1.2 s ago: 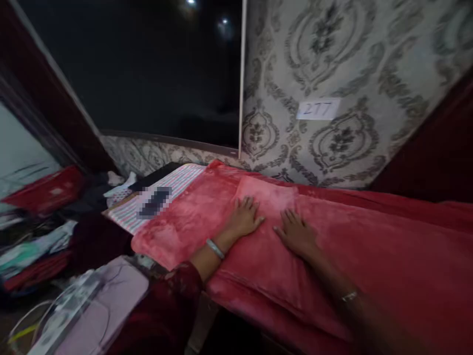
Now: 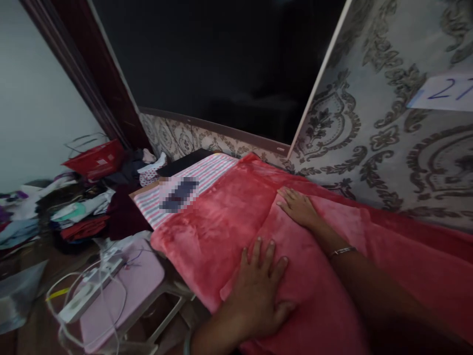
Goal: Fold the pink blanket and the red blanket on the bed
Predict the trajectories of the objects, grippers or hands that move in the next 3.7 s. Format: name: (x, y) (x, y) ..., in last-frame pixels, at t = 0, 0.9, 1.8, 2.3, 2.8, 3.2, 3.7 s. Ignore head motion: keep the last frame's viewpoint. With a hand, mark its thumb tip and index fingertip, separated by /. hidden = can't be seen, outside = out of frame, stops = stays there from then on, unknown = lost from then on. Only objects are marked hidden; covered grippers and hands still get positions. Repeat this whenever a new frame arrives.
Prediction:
pink fleece blanket: (370, 286) outside (442, 354) (409, 335) (340, 292) (365, 318) (398, 325)
left hand: (294, 309)/(289, 259) (283, 280)/(283, 249) (267, 273)/(258, 259) (261, 277)/(262, 263) (199, 226)/(192, 220) (259, 271)/(258, 237) (279, 309)/(279, 270)
right hand: (278, 202)/(277, 192) (356, 219)/(362, 209) (321, 212)/(317, 202) (353, 190)/(353, 186) (275, 189)/(276, 181) (292, 198)/(292, 183) (291, 226)/(288, 211)

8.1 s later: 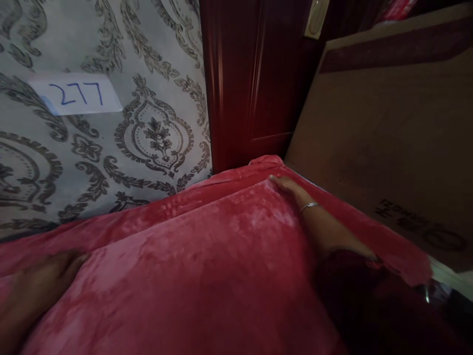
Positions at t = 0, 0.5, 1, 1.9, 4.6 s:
pink fleece blanket: (155, 291) (144, 307) (140, 335) outside (168, 335)
left hand: (78, 252)/(82, 257) (87, 252)/(81, 257) (134, 309)/(145, 274) outside (51, 291)/(44, 267)
right hand: (270, 179)/(274, 183) (295, 200)/(301, 203) (321, 223)/(328, 224) (341, 237)/(348, 238) (273, 187)/(277, 186)

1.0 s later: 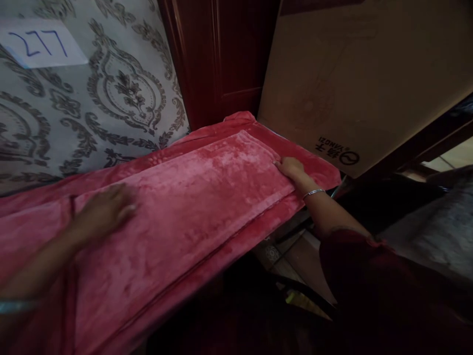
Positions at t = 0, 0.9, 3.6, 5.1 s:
pink fleece blanket: (148, 227) (136, 235) (169, 236) (151, 239)
left hand: (140, 211)/(143, 198) (164, 268)/(169, 236) (77, 215)/(64, 205) (74, 210)/(60, 204)
right hand: (273, 162)/(280, 163) (284, 168)/(291, 170) (241, 141)/(246, 141) (236, 147)/(238, 142)

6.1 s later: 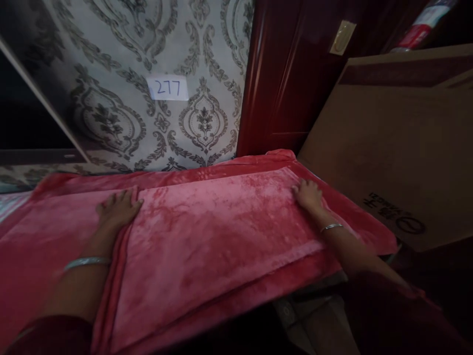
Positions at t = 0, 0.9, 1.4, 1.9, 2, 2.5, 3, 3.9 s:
pink fleece blanket: (181, 251) (177, 248) (179, 233) (178, 231) (176, 234) (180, 229) (185, 227) (197, 222)
left hand: (142, 195)/(133, 187) (142, 195)/(134, 187) (172, 233)/(174, 226) (200, 295)/(215, 294) (196, 294)/(214, 292) (193, 295)/(209, 288) (229, 270)/(247, 265) (252, 270)/(264, 269)
right hand: (289, 188)/(295, 183) (306, 203)/(307, 194) (311, 201)/(315, 193) (327, 210)/(332, 210) (328, 211)/(332, 212) (328, 211)/(333, 217) (344, 218)/(344, 220) (338, 212)/(340, 217)

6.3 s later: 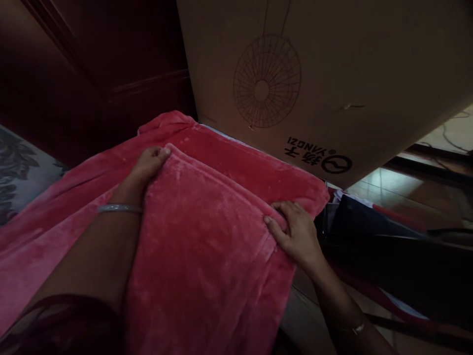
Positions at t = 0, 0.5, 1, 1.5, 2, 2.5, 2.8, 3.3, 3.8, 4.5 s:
pink fleece blanket: (159, 281) (153, 280) (153, 277) (83, 353) outside hidden outside outside hidden hidden
left hand: (170, 152)/(168, 160) (168, 154)/(165, 153) (169, 154)/(167, 155) (201, 178)/(199, 162) (192, 311)/(187, 304) outside outside outside outside outside
right hand: (265, 216)/(267, 214) (275, 205)/(275, 205) (276, 206)/(273, 198) (273, 208)/(269, 199) (274, 206)/(270, 194) (274, 200)/(268, 192) (274, 205)/(268, 197) (238, 196)/(247, 194) (245, 197)/(254, 193) (212, 204)/(215, 181)

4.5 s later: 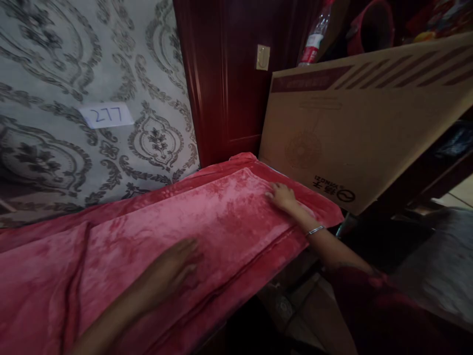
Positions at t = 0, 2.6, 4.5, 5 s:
pink fleece blanket: (140, 256) (164, 268) (118, 297) (107, 305)
left hand: (189, 264)/(201, 242) (159, 267)/(162, 251) (145, 219)/(135, 209) unknown

